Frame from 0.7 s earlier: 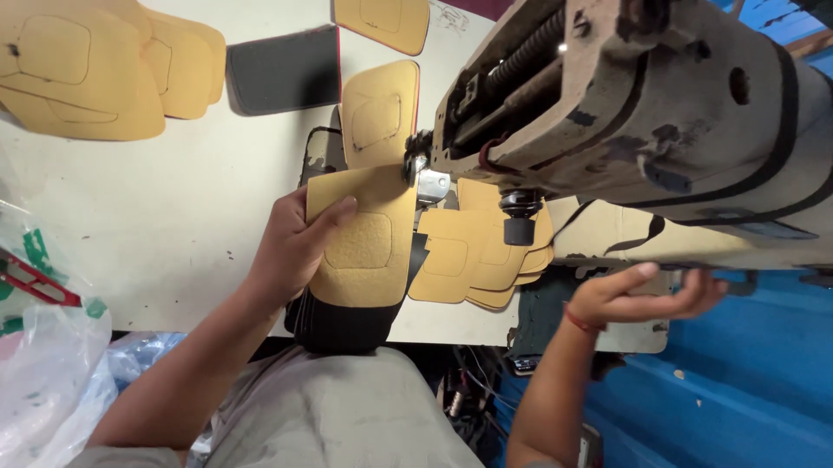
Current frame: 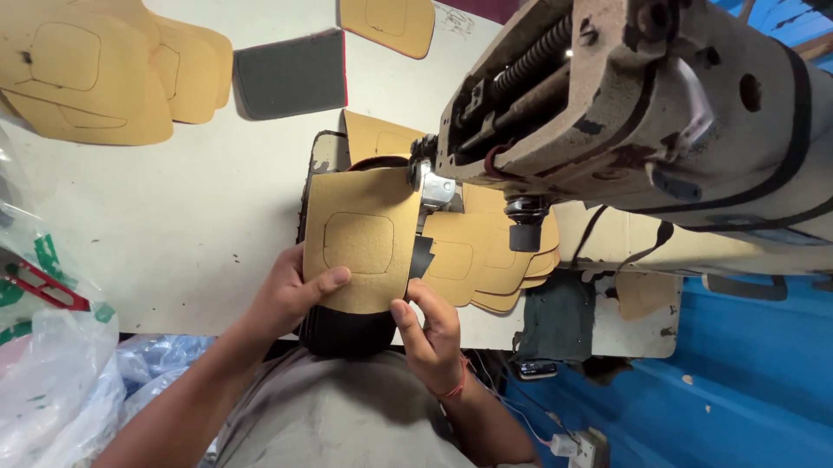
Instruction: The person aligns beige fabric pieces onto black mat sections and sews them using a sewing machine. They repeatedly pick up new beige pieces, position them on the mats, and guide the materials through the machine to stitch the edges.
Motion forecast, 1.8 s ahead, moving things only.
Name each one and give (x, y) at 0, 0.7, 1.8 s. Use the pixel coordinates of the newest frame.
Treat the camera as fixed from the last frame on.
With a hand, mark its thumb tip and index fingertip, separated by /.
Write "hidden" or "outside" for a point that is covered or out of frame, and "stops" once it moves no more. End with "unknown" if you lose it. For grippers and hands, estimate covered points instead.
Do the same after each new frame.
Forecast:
beige fabric piece with black backing: (361, 241) (362, 189) (345, 164)
left hand: (342, 273)/(353, 247) (351, 222)/(366, 204) (340, 186)/(352, 187)
right hand: (396, 302)/(394, 302) (410, 247)/(394, 259) (373, 298)/(370, 294)

